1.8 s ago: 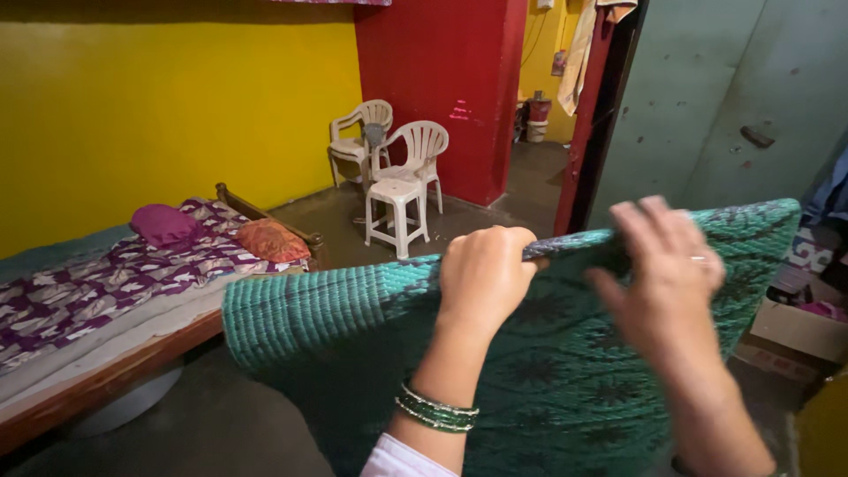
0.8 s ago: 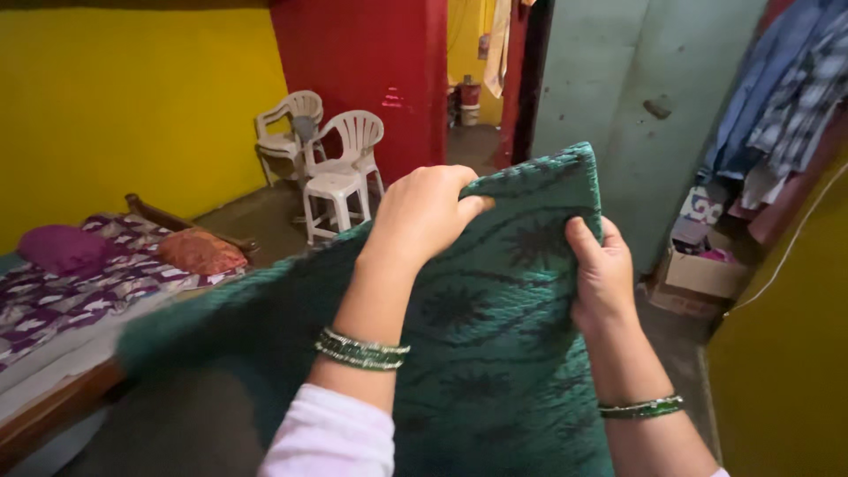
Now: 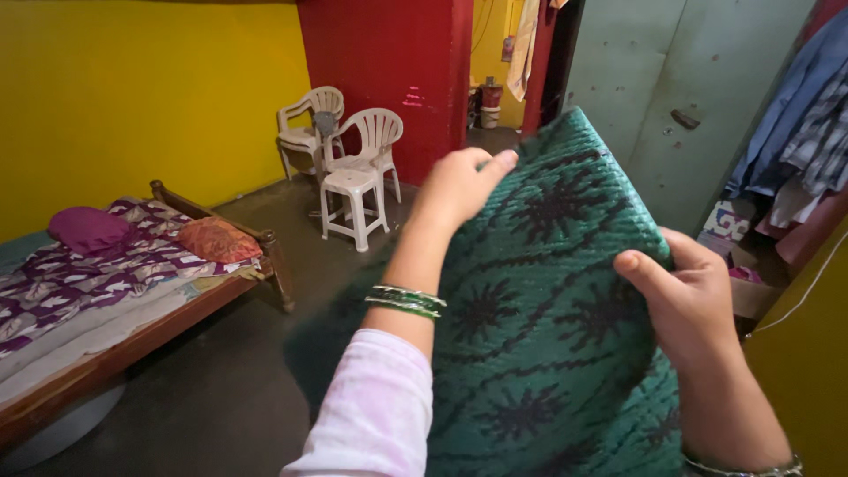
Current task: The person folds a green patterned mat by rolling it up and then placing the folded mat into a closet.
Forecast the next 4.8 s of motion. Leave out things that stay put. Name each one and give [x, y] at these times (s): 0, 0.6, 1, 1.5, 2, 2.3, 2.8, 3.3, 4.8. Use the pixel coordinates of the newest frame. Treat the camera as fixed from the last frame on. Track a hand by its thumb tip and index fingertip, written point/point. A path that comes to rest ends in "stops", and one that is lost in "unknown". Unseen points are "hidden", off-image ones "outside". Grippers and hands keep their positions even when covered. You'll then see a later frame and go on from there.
green patterned mat: [530, 311] [528, 355] [509, 340] [499, 323] [486, 318] [488, 309] [494, 316] [498, 309] [542, 347]
left hand: [514, 158]/[492, 175] [587, 270]/[589, 215] [549, 211]/[531, 168] [547, 190]/[511, 166] [526, 189]/[494, 172] [522, 186]/[486, 187] [507, 181]/[474, 187] [509, 154]/[474, 153] [555, 296]/[530, 227]
right hand: [624, 253]/[618, 234] [581, 228]/[591, 221] [521, 189]/[553, 167] [543, 192]/[577, 152] [528, 248]/[550, 205] [541, 232]/[575, 234] [552, 226]/[581, 227] [543, 256]/[573, 209] [555, 236]/[568, 218]

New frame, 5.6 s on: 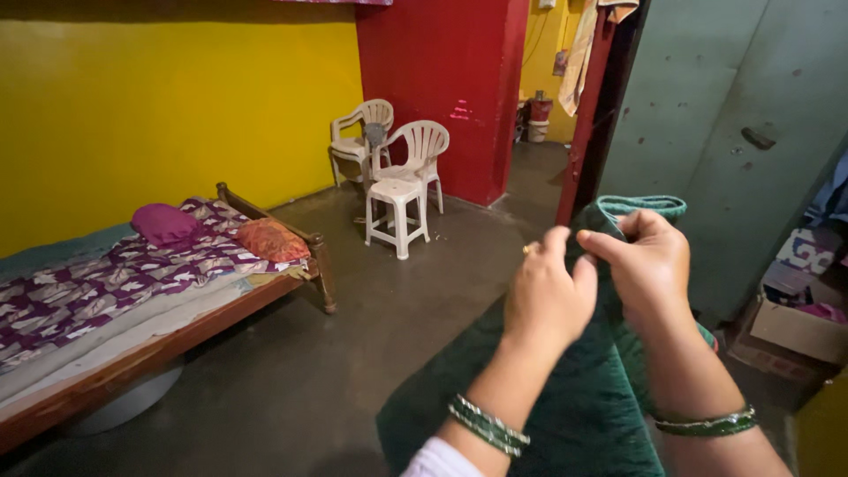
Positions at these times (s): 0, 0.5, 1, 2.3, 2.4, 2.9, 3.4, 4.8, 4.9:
green patterned mat: [583, 378] [572, 375] [567, 387] [569, 378] [560, 376] [523, 353] [511, 353] [571, 352] [575, 356]
left hand: [589, 258]/[562, 228] [599, 304]/[605, 207] [620, 311]/[581, 257] [652, 338]/[588, 281] [653, 327]/[588, 282] [555, 224]/[531, 224] [586, 216]/[558, 226] [624, 258]/[576, 244] [613, 276]/[577, 251]
right hand: [586, 235]/[611, 239] [597, 273]/[607, 265] [613, 278]/[621, 260] [691, 200]/[683, 256] [693, 194]/[668, 250] [579, 277]/[619, 247] [591, 222]/[588, 225] [623, 288]/[632, 261] [627, 295]/[635, 270]

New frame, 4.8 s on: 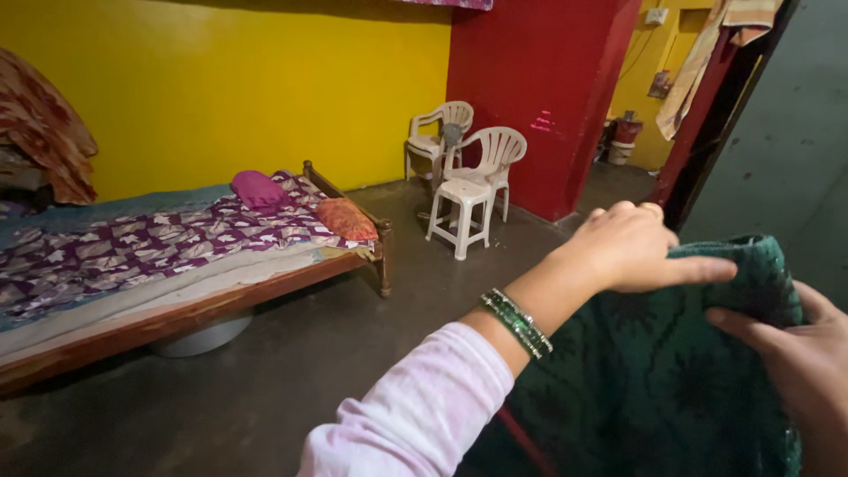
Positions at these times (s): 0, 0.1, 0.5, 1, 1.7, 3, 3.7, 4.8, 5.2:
green patterned mat: [643, 371] [646, 376] [645, 382] [614, 395] [631, 428] [462, 476] [461, 476] [490, 462] [492, 473]
left hand: [722, 282]/[664, 263] [707, 299]/[664, 270] [683, 313]/[653, 302] [662, 349]/[657, 345] [639, 368]/[653, 366] outside outside outside [477, 453]/[481, 448]
right hand: [712, 316]/[727, 290] [716, 323]/[729, 300] [725, 340]/[736, 309] [717, 364]/[720, 334] [715, 390]/[732, 353] outside outside outside outside/[555, 475]

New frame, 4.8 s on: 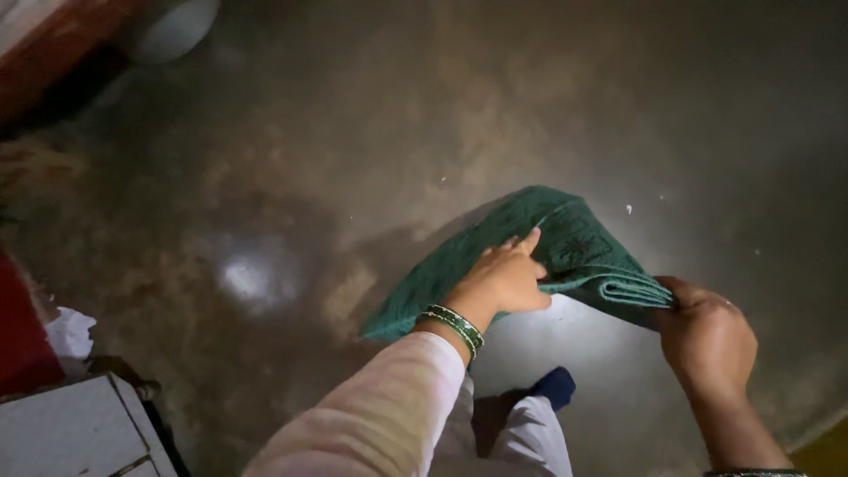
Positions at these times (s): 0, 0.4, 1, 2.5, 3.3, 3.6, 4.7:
green patterned mat: [550, 245] [551, 263] [523, 243] [554, 244] [590, 238] [592, 222] [575, 274]
left hand: [544, 302]/[543, 273] [530, 235]/[537, 225] [500, 242]/[504, 232] [536, 238]/[525, 222] [586, 237]/[561, 233] [592, 241]/[574, 237] [535, 294]/[542, 291]
right hand: [649, 309]/[657, 281] [644, 297]/[660, 274] [620, 271]/[640, 259] [688, 285]/[707, 277] [598, 263]/[603, 237] [589, 279]/[628, 224] [596, 306]/[584, 282]

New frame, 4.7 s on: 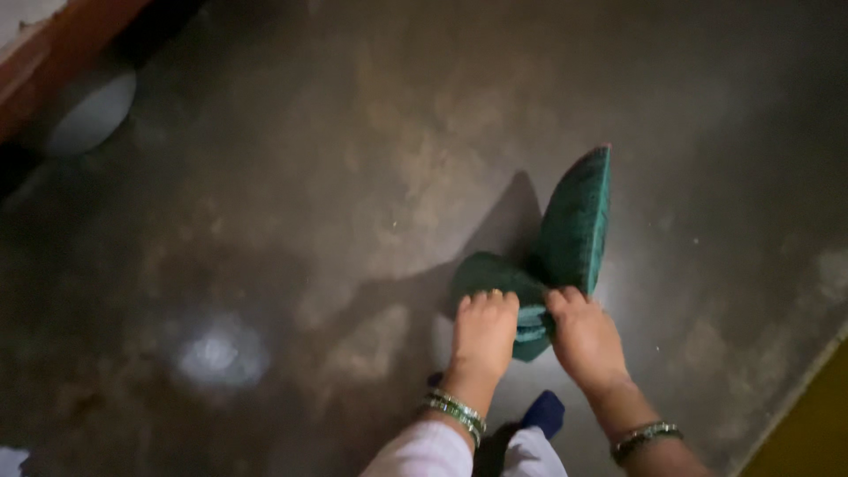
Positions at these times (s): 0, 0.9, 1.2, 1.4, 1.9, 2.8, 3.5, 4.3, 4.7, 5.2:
green patterned mat: [537, 291] [530, 304] [554, 294] [540, 297] [499, 289] [518, 312] [511, 302] [531, 316] [523, 316] [502, 275]
left hand: [503, 317]/[509, 313] [503, 343]/[507, 339] [524, 325]/[527, 327] [517, 329]/[522, 331] [526, 342]/[529, 337] [500, 344]/[510, 295] [513, 342]/[492, 299] [509, 337]/[502, 297] [503, 315]/[488, 330] [468, 278]/[476, 276]
right hand: [562, 321]/[547, 298] [550, 307]/[557, 313] [599, 285]/[591, 271] [571, 318]/[550, 316] [533, 315]/[526, 309] [562, 336]/[561, 313] [535, 332]/[545, 297] [547, 346]/[567, 318] [545, 335]/[566, 318] [532, 324]/[539, 254]

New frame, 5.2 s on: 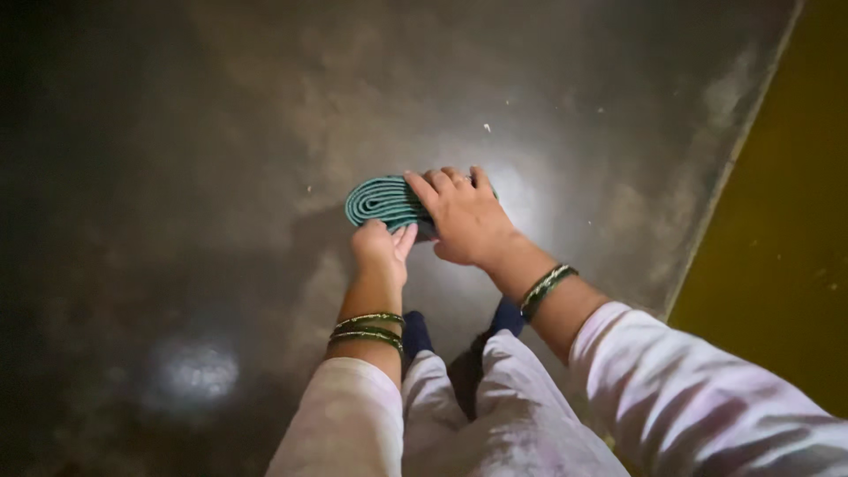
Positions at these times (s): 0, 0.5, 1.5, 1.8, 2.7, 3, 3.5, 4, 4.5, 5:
green patterned mat: [401, 205] [444, 218] [434, 218] [437, 222] [442, 232] [446, 234] [431, 233] [426, 217] [449, 233] [427, 215]
left hand: [380, 221]/[390, 215] [426, 226]/[423, 178] [401, 227]/[405, 209] [404, 221]/[406, 207] [416, 248]/[412, 224] [428, 246]/[431, 232] [407, 248]/[390, 203] [408, 239]/[391, 197] [420, 235]/[406, 198] [392, 211]/[390, 198]
right hand: [435, 242]/[410, 171] [452, 240]/[450, 190] [471, 214]/[458, 182] [457, 229]/[447, 193] [468, 238]/[464, 210] [467, 248]/[462, 217] [468, 238]/[460, 206] [448, 214]/[440, 176] [483, 243]/[483, 200] [474, 223]/[481, 192]

